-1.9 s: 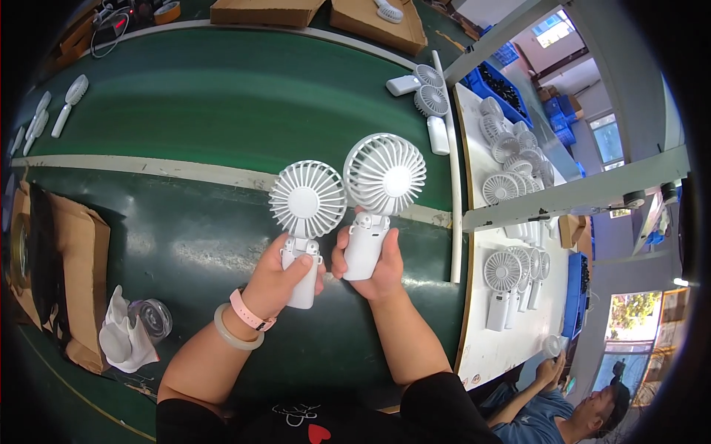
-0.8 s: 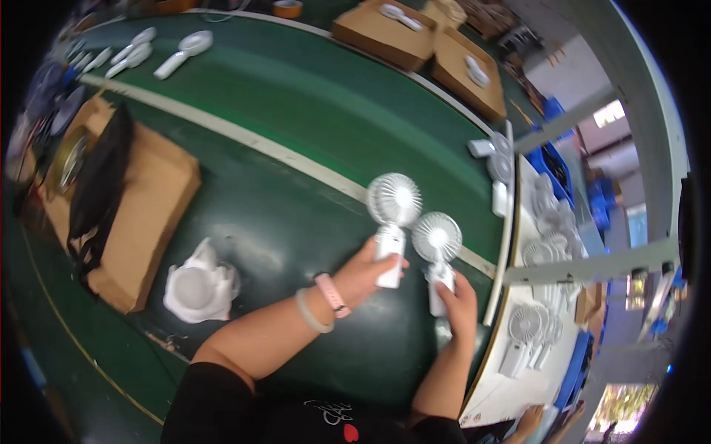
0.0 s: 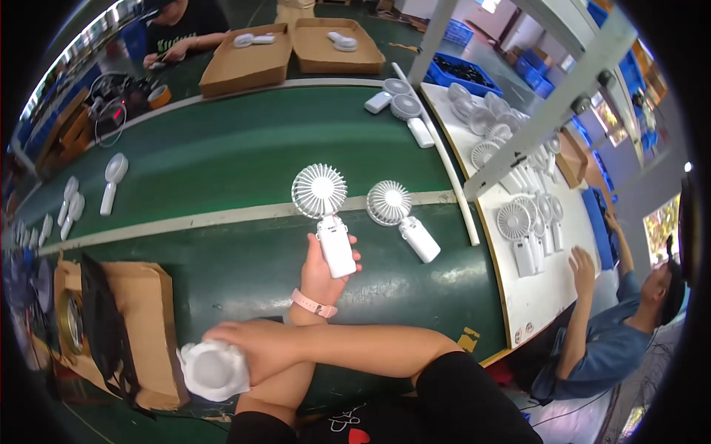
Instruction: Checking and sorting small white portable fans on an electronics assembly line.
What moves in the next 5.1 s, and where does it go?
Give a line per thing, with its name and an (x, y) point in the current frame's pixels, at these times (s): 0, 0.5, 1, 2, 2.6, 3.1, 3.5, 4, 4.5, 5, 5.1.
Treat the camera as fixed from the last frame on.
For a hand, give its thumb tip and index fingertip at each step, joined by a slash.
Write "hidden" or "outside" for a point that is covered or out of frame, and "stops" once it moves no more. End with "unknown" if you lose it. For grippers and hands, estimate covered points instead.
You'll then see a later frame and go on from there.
white handheld fan: (327, 215) (315, 215) (321, 219) (340, 221) (338, 215) (344, 209) (389, 222) (399, 220) (463, 232) (546, 229) (546, 229)
clear dispenser bottle with white cloth: (216, 367) (377, 227) (366, 231) (193, 344) (209, 336) stops
left hand: (307, 233)/(338, 226) (297, 238)/(317, 225) (310, 241)/(311, 217) (308, 237)/(336, 223) (342, 253)/(334, 224) (359, 267)/(323, 224) (374, 278)/(335, 232) (361, 271)/(336, 225) (343, 257)/(336, 232) (344, 259)/(341, 237) (346, 260)/(343, 237)
right hand: (246, 384)/(210, 337) (385, 241)/(392, 210) (360, 245)/(362, 220) (213, 369)/(184, 319) (407, 246)/(416, 222) (393, 248)/(402, 220) (373, 248)/(370, 227) (385, 244)/(383, 222) (453, 249)/(449, 236) (514, 221)/(512, 210) (486, 231)/(488, 215)

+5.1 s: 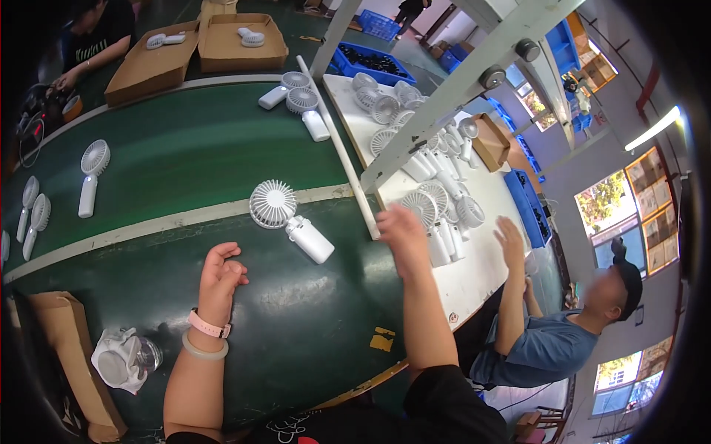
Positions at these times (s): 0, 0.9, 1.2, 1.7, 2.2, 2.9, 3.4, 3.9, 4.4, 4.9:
white handheld fan: (290, 220) (218, 239) (229, 239) (228, 226) (232, 225) (234, 240) (234, 224) (238, 227) (257, 226) (259, 229)
clear dispenser bottle with white cloth: (124, 359) (124, 359) (112, 365) (288, 279) (285, 242) (117, 367) (109, 360) (108, 369) stops
left hand: (237, 268)/(233, 244) (209, 259)/(249, 244) (216, 258)/(260, 254) (242, 259)/(242, 229) (243, 261)/(233, 228) (233, 261)/(256, 245) (255, 260)/(243, 228) (249, 274)/(216, 242) (263, 288)/(240, 261) (263, 291)/(236, 263)
right hand: (389, 223)/(391, 206) (155, 379)/(106, 318) (138, 388)/(99, 337) (260, 300)/(284, 246) (281, 250)/(271, 231) (147, 385)/(103, 339) (161, 382)/(126, 341) (262, 249)/(263, 236) (264, 252)/(263, 227) (264, 258)/(262, 233)

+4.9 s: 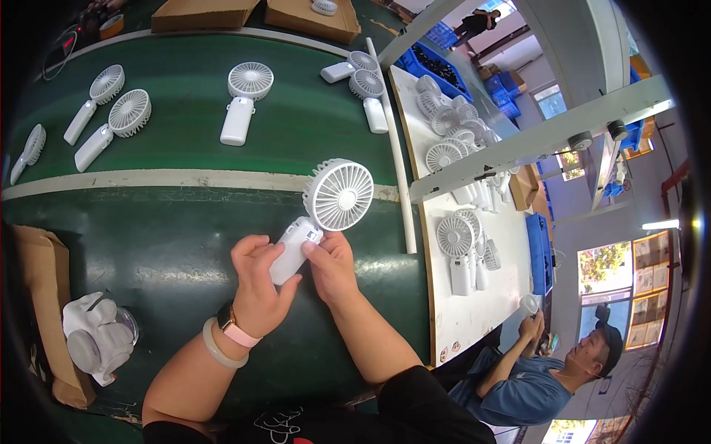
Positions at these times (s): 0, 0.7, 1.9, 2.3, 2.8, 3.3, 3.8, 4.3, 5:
white handheld fan: (246, 100) (246, 100) (246, 100) (294, 102) (304, 131) (291, 147) (283, 149) (283, 150) (189, 163)
white handheld fan: (117, 127) (117, 127) (117, 127) (117, 127) (117, 127) (117, 127) (117, 127) (117, 127) (259, 101)
left hand: (292, 278)/(276, 244) (290, 276)/(271, 236) (297, 297)/(293, 246) (273, 273)/(251, 228) (245, 267)/(236, 233) (247, 264)/(232, 220) (265, 235)/(244, 191) (264, 240)/(246, 195) (234, 220)/(228, 203)
right hand: (304, 244)/(306, 215) (312, 238)/(312, 212) (312, 157)/(325, 140) (305, 125)/(297, 127) (324, 162)/(275, 149) (275, 184)/(268, 163) (273, 187)/(270, 170) (272, 191)/(268, 173) (234, 159)/(236, 130)

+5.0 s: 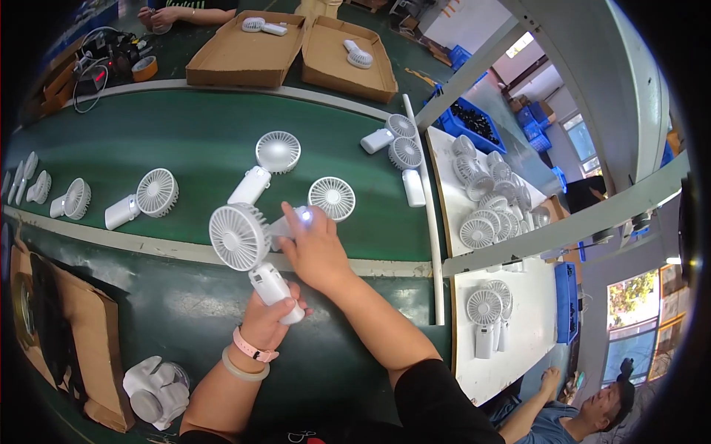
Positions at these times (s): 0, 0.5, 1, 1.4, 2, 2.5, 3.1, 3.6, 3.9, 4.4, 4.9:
white handheld fan: (253, 260) (274, 260) (257, 263) (262, 261) (268, 266) (271, 265) (272, 262) (268, 262) (285, 270) (288, 278) (240, 258)
white handheld fan: (314, 209) (369, 174) (339, 230) (325, 240) (290, 240) (289, 241) (255, 250) (252, 253) (294, 266) (336, 273) (279, 247)
white handheld fan: (146, 198) (146, 198) (146, 198) (146, 198) (146, 198) (146, 198) (146, 198) (146, 198) (146, 198) (146, 198) (284, 176)
left hand: (291, 300)/(285, 282) (312, 307)/(302, 284) (302, 308)/(292, 288) (302, 308)/(291, 289) (292, 318)/(284, 285) (294, 316)/(281, 275) (276, 310)/(285, 268) (283, 317)/(280, 266) (292, 328)/(299, 277) (292, 342)/(322, 288) (258, 311)/(276, 266)
right hand: (288, 239)/(289, 211) (365, 204)/(381, 190) (373, 260)/(328, 243) (341, 264)/(328, 244) (318, 270)/(313, 248) (318, 272)/(312, 250) (299, 298)/(305, 260) (305, 291)/(308, 282) (330, 262)/(331, 258) (300, 237)/(283, 220) (298, 213)/(314, 184)

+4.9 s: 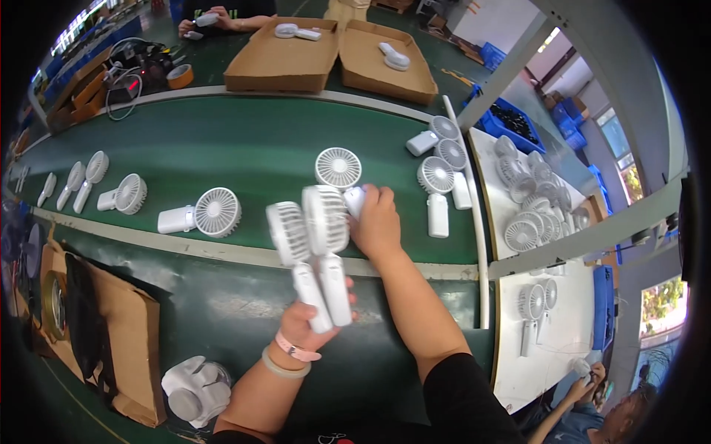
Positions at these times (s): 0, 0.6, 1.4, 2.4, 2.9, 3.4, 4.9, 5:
white handheld fan: (299, 261) (303, 261) (311, 264) (308, 263) (310, 269) (354, 219) (512, 313) (527, 314)
white handheld fan: (330, 250) (333, 250) (341, 253) (336, 252) (341, 264) (366, 251) (504, 334) (517, 328)
white handheld fan: (345, 182) (395, 231) (386, 242) (393, 242) (362, 252) (366, 295) (486, 359) (502, 349)
left hand: (313, 313)/(332, 269) (314, 307)/(333, 267) (324, 316)/(331, 266) (331, 310)/(335, 268) (322, 323)/(352, 281) (371, 333)/(364, 288) (350, 317)/(360, 282) (354, 324)/(366, 289)
right hand: (351, 217)/(366, 189) (422, 258)/(387, 241) (383, 269)/(380, 249) (388, 265)/(382, 250) (358, 305)/(368, 257) (356, 330)/(354, 268) (476, 382)/(503, 347) (492, 371)/(520, 349)

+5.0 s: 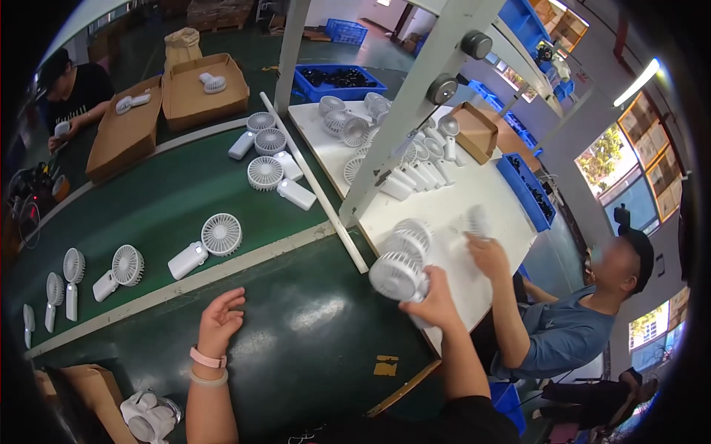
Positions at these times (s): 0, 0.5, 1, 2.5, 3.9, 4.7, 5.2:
white handheld fan: (411, 236) (468, 213) stops
white handheld fan: (404, 254) (451, 218) stops
white handheld fan: (279, 181) (279, 181) (279, 181) (255, 252) (249, 269) (217, 278) (206, 277)
white handheld fan: (400, 280) (434, 230) (434, 230) (434, 230) (434, 230) hidden hidden
white handheld fan: (209, 243) (220, 236) (222, 248) (216, 291) (192, 295) (195, 297) (188, 296)
white handheld fan: (121, 271) (121, 271) (121, 271) (121, 271) (121, 271) (213, 227) (223, 208)
left hand: (238, 319)/(232, 287) (195, 270)/(185, 239) (213, 278)/(226, 265) (240, 313)/(229, 291) (237, 323)/(224, 301) (223, 334)/(228, 289) (219, 328)/(217, 286)
right hand: (403, 304)/(423, 270) (358, 271)/(360, 255) (289, 224)/(288, 207) (287, 257)/(253, 269) (257, 295)/(248, 275) (225, 259)/(215, 238) (256, 226)/(259, 212)

